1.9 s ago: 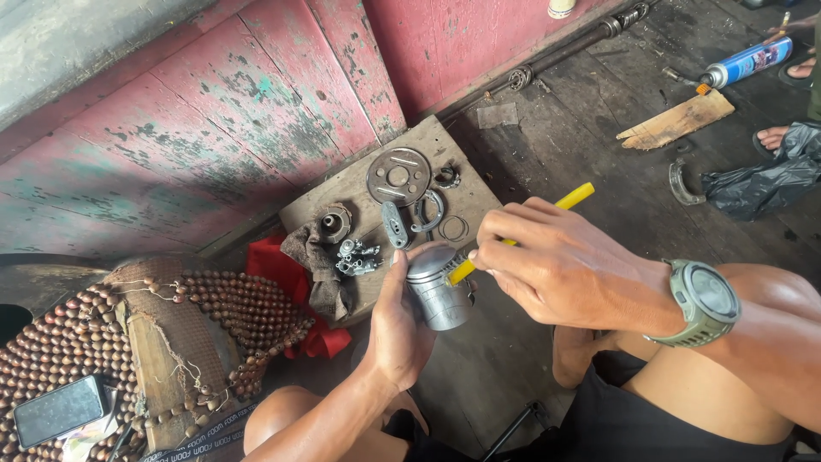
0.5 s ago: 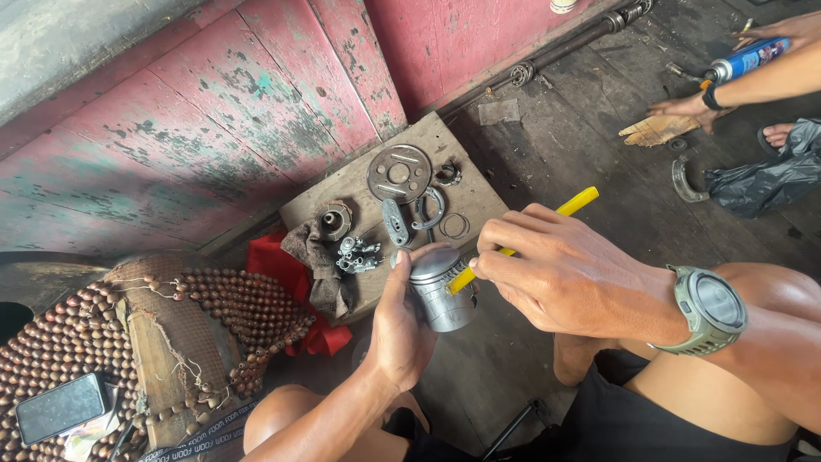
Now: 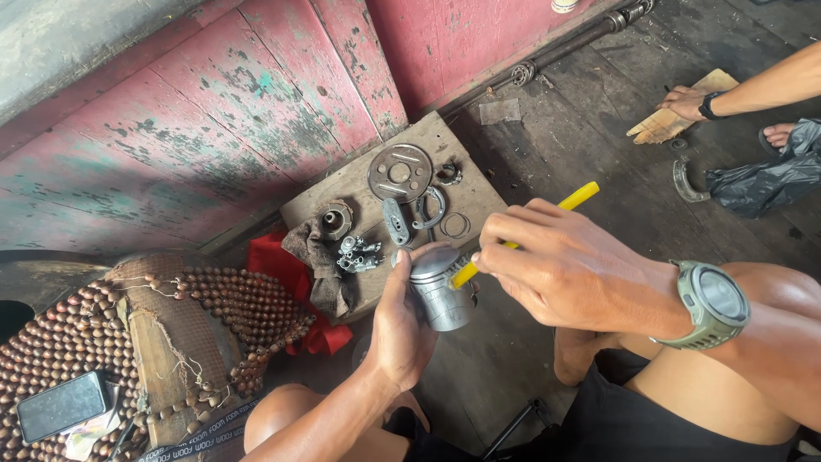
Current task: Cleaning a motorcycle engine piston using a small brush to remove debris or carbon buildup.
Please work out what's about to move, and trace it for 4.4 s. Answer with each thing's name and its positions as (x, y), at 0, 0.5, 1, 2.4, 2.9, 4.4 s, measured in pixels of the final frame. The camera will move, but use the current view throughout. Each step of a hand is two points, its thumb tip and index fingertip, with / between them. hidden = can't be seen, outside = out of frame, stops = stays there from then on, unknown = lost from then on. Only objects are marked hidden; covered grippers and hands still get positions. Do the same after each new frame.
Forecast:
small yellow brush: (526, 234) (522, 239) (526, 237) (526, 240) (522, 248) (522, 250)

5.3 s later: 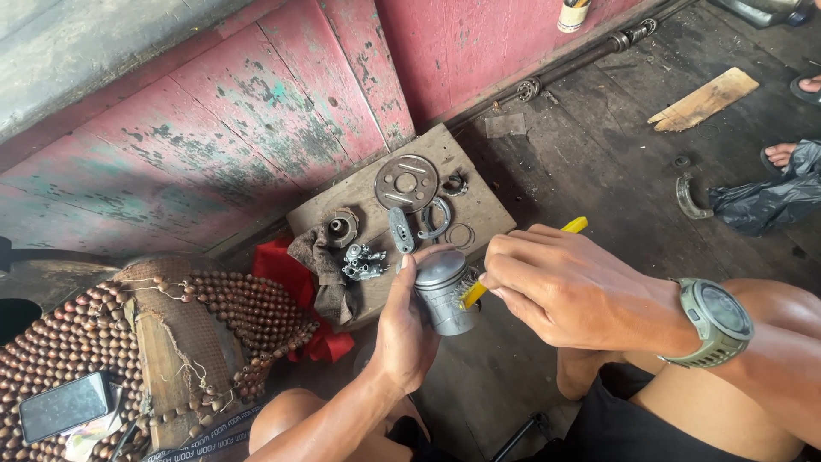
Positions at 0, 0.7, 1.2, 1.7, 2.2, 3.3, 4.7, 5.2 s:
small yellow brush: (525, 262) (527, 253) (526, 259) (526, 259) (525, 260) (520, 263) (526, 240) (522, 253)
right hand: (493, 286)/(504, 290) (496, 278)/(512, 278) (501, 282)/(511, 286) (501, 281)/(512, 286) (499, 283)/(512, 288) (492, 287)/(506, 291) (498, 262)/(502, 264) (494, 282)/(503, 287)

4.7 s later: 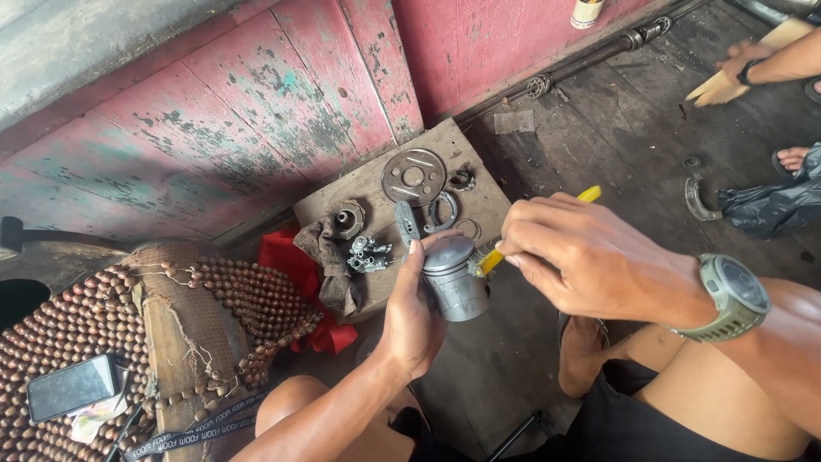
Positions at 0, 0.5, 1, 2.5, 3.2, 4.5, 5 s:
silver metal piston: (455, 278) (459, 280) (457, 282) (426, 305) (437, 306) (452, 309) (454, 307)
small yellow brush: (539, 230) (535, 243) (539, 237) (502, 267) (512, 273) (520, 290) (532, 264)
left hand: (414, 242)/(463, 235) (418, 244)/(464, 238) (417, 246)/(462, 239) (386, 270)/(431, 263) (399, 271)/(445, 264) (415, 271)/(461, 272) (416, 268)/(463, 269)
right hand: (510, 252)/(515, 254) (505, 272)/(515, 277) (505, 265)/(517, 266) (470, 298)/(477, 304) (480, 304)/(485, 310) (486, 318)/(494, 329) (490, 292)/(500, 299)

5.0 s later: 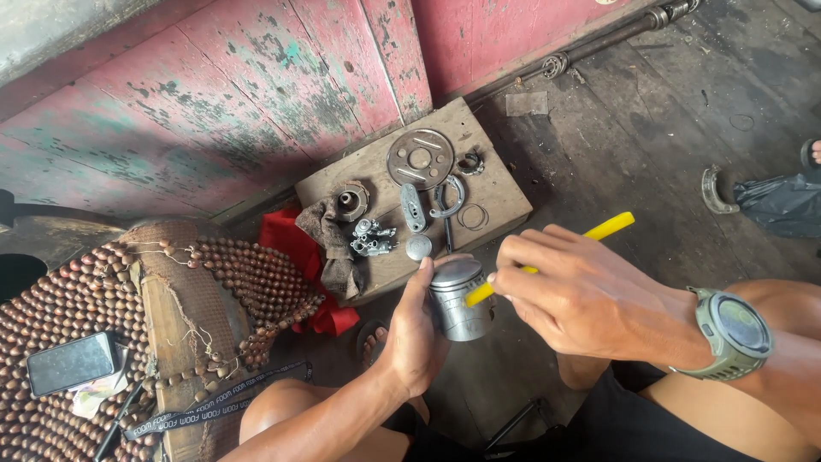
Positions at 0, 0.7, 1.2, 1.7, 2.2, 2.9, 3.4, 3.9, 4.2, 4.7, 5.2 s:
silver metal piston: (462, 299) (468, 277) (465, 268) stops
small yellow brush: (549, 259) (562, 239) (558, 247) (550, 251) (564, 232) (567, 228) (556, 248) (561, 237) (552, 249) (571, 223) (561, 241)
left hand: (424, 258)/(472, 260) (431, 237)/(479, 237) (425, 230)/(476, 229) stops
right hand: (503, 287)/(513, 295) (517, 267)/(522, 270) (504, 276)/(515, 278) (499, 279)/(511, 283) (519, 255)/(524, 261) (519, 250)/(527, 257) (504, 273)/(516, 280) (508, 263)/(518, 269) (511, 277)/(512, 284) (519, 247)/(529, 252) (505, 263)/(524, 270)

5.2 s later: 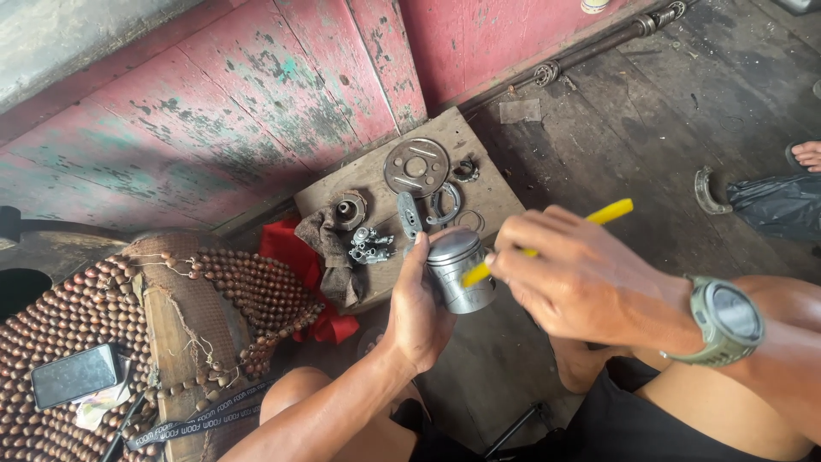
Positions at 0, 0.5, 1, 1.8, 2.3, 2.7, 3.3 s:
silver metal piston: (460, 272) (461, 275) (461, 277) (446, 289) (439, 286) (444, 289) (444, 291)
small yellow brush: (546, 244) (532, 261) (541, 244) (536, 267) (519, 298) (516, 306) (522, 287)
left hand: (419, 235)/(467, 231) (422, 237)/(469, 234) (421, 239)/(468, 237) (410, 251)/(456, 247) (403, 252)/(446, 246) (409, 253)/(456, 250) (406, 255)/(450, 254)
right hand: (493, 266)/(511, 272) (494, 289)/(497, 297) (495, 269)/(504, 276) (486, 281)/(486, 284) (472, 322)/(468, 316) (478, 322)/(469, 324) (470, 307)/(480, 311)

